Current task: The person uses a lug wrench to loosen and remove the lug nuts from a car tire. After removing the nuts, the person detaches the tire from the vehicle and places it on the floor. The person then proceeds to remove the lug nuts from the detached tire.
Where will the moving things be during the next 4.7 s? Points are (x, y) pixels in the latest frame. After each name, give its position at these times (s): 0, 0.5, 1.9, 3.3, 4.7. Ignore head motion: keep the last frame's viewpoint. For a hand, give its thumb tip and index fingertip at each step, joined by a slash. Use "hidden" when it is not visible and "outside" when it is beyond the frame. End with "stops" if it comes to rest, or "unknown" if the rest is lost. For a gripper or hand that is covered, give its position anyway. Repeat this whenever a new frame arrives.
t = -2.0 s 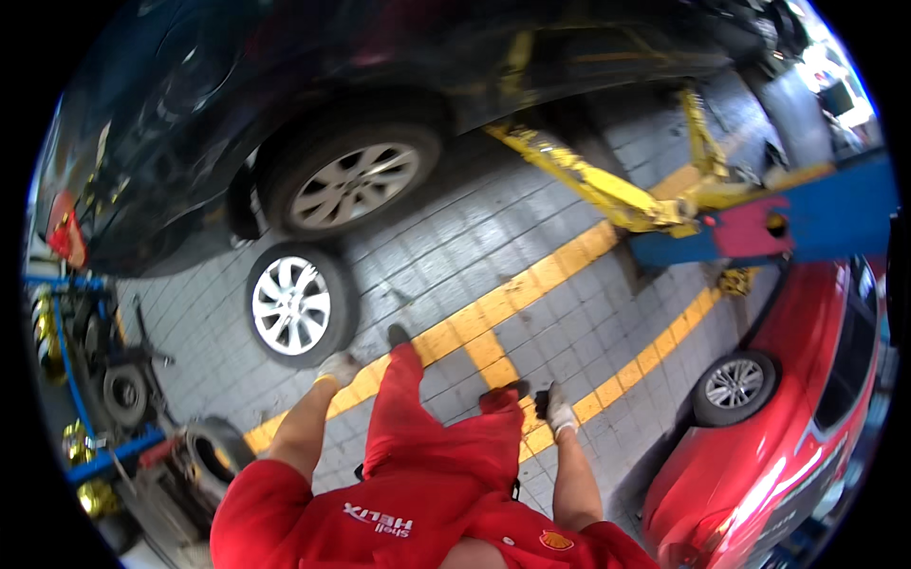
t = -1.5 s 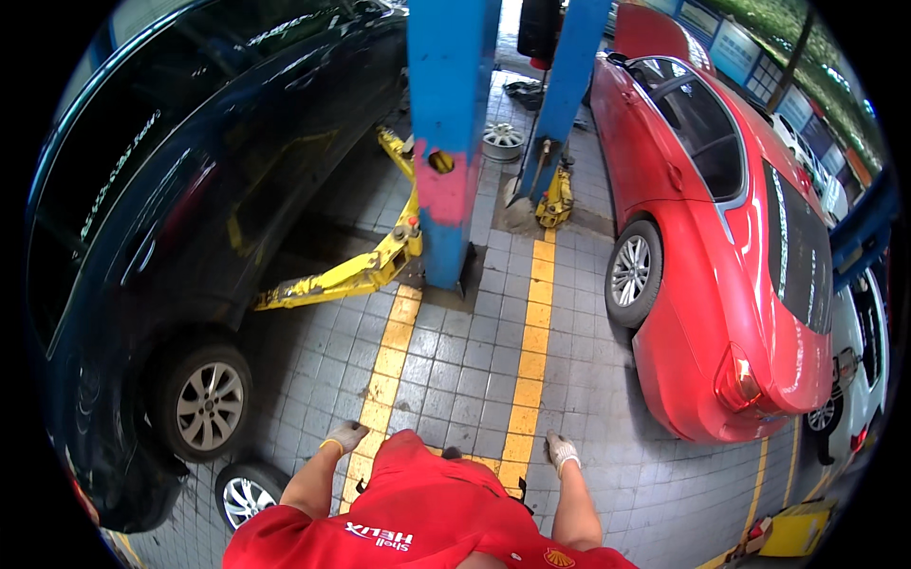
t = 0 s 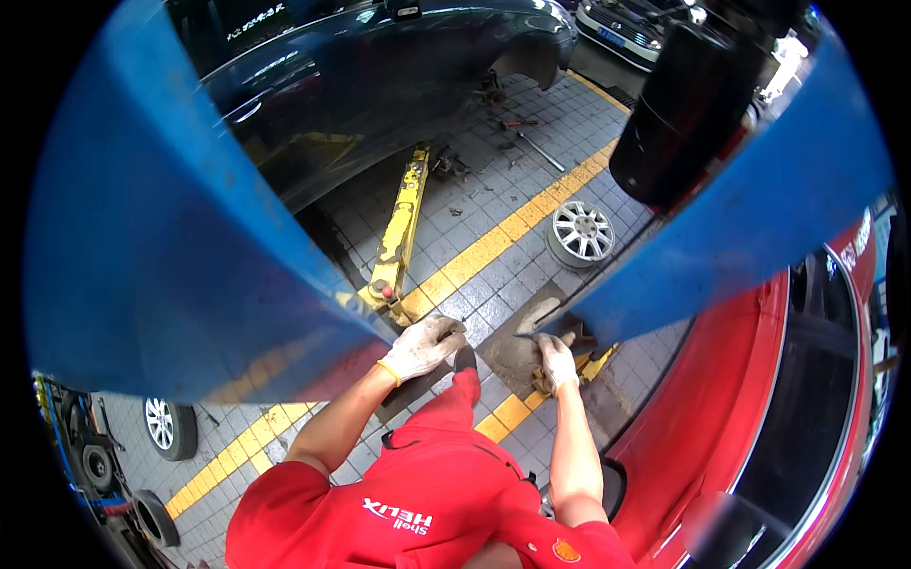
long chrome torque wrench: (541, 152) (541, 152) (541, 152) (577, 146) (551, 162)
chrome lug socket: hidden hidden (481, 174) (501, 156) hidden
left hand: (461, 339)/(457, 340) (412, 257)/(408, 259) (485, 173)/(477, 179) (502, 154)/(503, 159) (602, 182)/(583, 194)
right hand: (542, 337)/(536, 339) (532, 261)/(530, 271) (559, 172)/(564, 181) (567, 168)/(569, 180) (542, 163)/(512, 161)

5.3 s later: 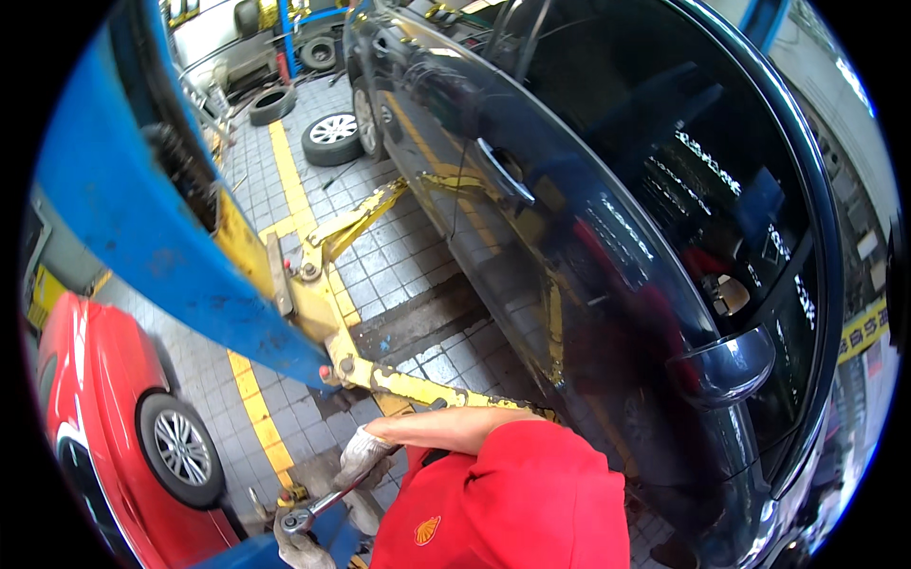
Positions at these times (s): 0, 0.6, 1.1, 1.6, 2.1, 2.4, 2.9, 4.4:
long chrome torque wrench: (327, 502) (322, 382) (353, 349) (315, 375) (228, 385) (156, 399) (92, 383) (173, 119)
left hand: (286, 530)/(283, 509) (254, 425)/(243, 415) (266, 379)/(267, 379) (296, 391)/(292, 373) (219, 387)/(205, 370) (156, 396)/(150, 392) (113, 392)/(104, 385) (183, 122)/(182, 126)
right hand: (342, 489)/(375, 476) (315, 401)/(356, 419) (336, 394)/(371, 411) (348, 404)/(364, 412) (285, 397)/(302, 405) (212, 401)/(230, 409) (123, 394)/(136, 408) (182, 134)/(184, 138)

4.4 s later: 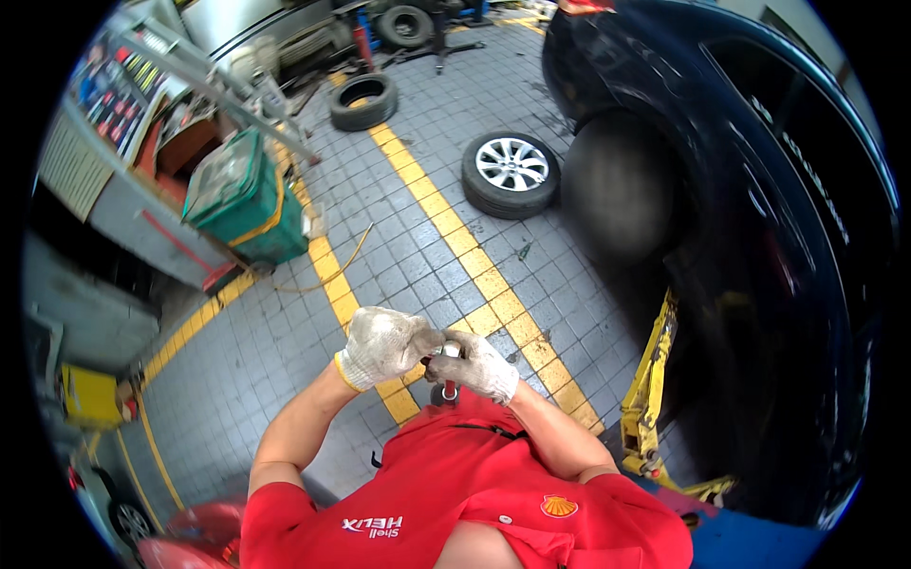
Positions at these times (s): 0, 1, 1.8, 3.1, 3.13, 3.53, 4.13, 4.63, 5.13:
long chrome torque wrench: (450, 384) (529, 164) (547, 137) (573, 149) (572, 150) (575, 148) (560, 167) (567, 175) (573, 164)
chrome lug socket: (451, 350) (601, 193) (590, 189) hidden hidden hidden hidden (609, 193) (608, 193)
left hand: (441, 340)/(423, 338) (481, 144)/(478, 138) (529, 108)/(528, 105) (547, 117)/(549, 113) (547, 118)/(549, 114) (554, 116)/(554, 111) (537, 148)/(535, 144) (533, 165)/(532, 161) (542, 137)/(543, 132)
right hand: (429, 357)/(425, 353) (608, 195)/(585, 195) (590, 189)/(581, 190) (611, 191)/(605, 199) (612, 192)/(605, 199) (610, 195)/(604, 202) (603, 210)/(595, 215) (614, 195)/(607, 200) (611, 191)/(603, 197)

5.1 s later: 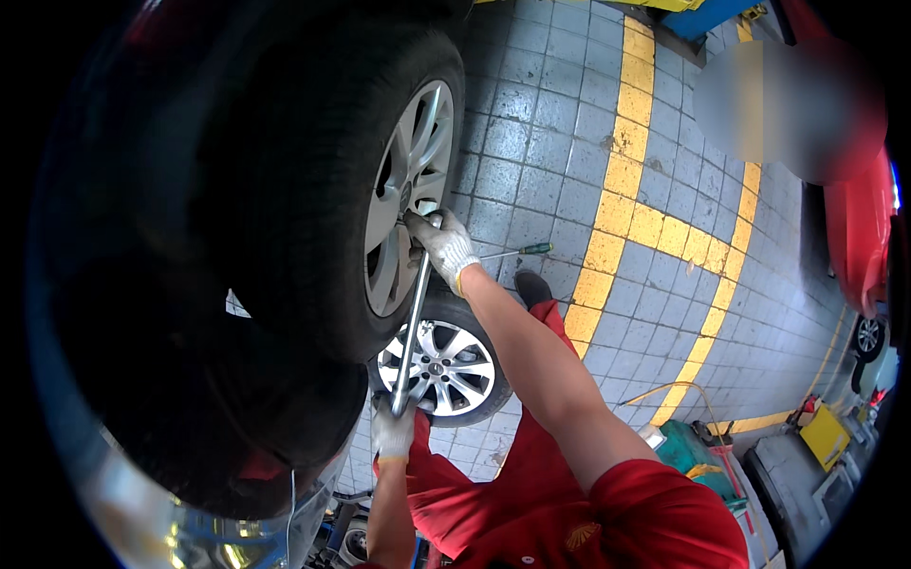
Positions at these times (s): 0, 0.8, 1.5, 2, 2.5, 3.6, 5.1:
long chrome torque wrench: (413, 321) (426, 302) (416, 299) (410, 313) (417, 302) (419, 272) (418, 290)
chrome lug socket: (410, 218) (421, 181) (416, 176) (418, 176) (416, 179) (417, 172) (419, 181)
left hand: (413, 398)/(395, 400) (424, 397)/(399, 395) (411, 396)/(389, 390) (414, 414)/(377, 409) (412, 372)/(393, 373) (417, 347)/(395, 343) (411, 367)/(392, 375)
right hand: (408, 214)/(420, 219) (434, 185)/(441, 187) (420, 175)/(427, 176) (423, 167)/(422, 179) (431, 165)/(433, 174) (414, 169)/(424, 174) (432, 169)/(434, 177)

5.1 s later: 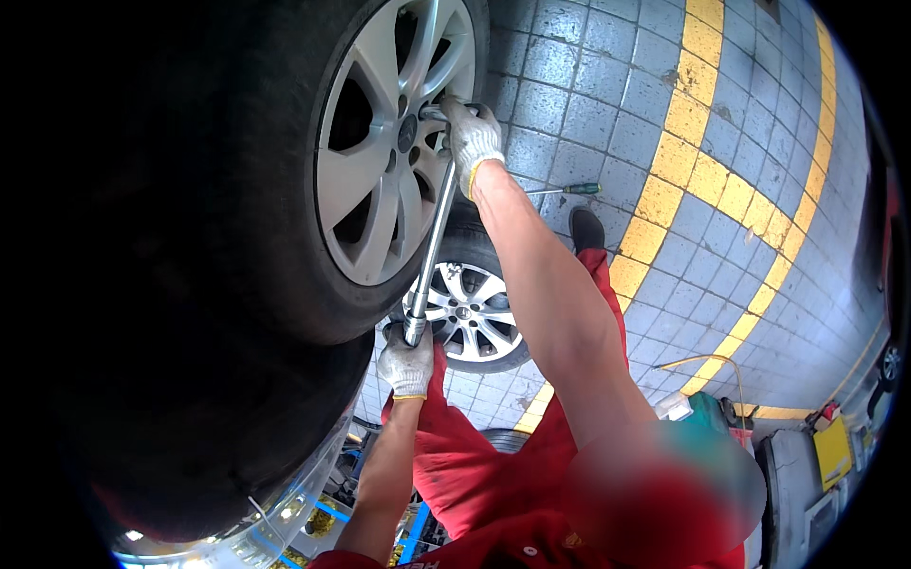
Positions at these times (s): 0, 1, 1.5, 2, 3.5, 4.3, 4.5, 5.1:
long chrome torque wrench: (434, 242) (455, 207) (427, 248) (462, 203) (415, 292) (407, 307) (418, 294) (424, 292)
chrome lug socket: (433, 112) (425, 111) (432, 112) (431, 110) (424, 159) (433, 154) (426, 163) (432, 164)
left hand: (428, 324)/(408, 330) (473, 252)/(459, 259) (411, 357)/(379, 349) (480, 258)/(460, 258) (401, 416)/(365, 402) (401, 408)/(368, 400) (405, 401)/(379, 388) (415, 382)/(390, 366)
right hand: (447, 98)/(453, 106) (437, 99)/(448, 101) (442, 95)/(443, 107) (431, 113)/(445, 103) (435, 147)/(432, 161) (429, 158)/(420, 184) (395, 273)/(392, 294) (404, 278)/(405, 292)

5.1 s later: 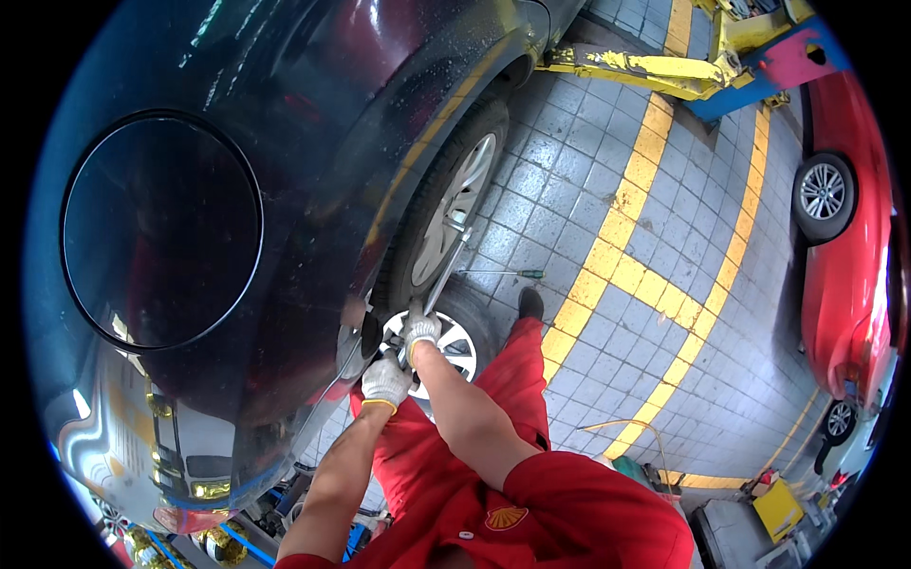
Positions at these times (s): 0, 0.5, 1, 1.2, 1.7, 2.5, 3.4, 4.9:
long chrome torque wrench: (428, 303) (441, 297) (434, 298) (434, 304) (440, 292) (432, 279) (445, 278) (452, 278)
chrome lug socket: (454, 225) (456, 223) (447, 224) (451, 222) (450, 216) hidden (449, 207) (460, 206)
left hand: (411, 363)/(392, 351) (420, 360)/(403, 352) (424, 354)/(411, 351) (421, 353)/(409, 347) (420, 345)/(414, 336) (423, 325)/(408, 319) (429, 316)/(419, 313) (443, 312)/(433, 309)
right hand: (418, 291)/(411, 305) (417, 307)/(426, 309) (476, 296)/(481, 300) (490, 272)/(493, 276) (458, 218)/(464, 207) (444, 214)/(442, 208) (451, 209)/(450, 204) (493, 203)/(468, 212)

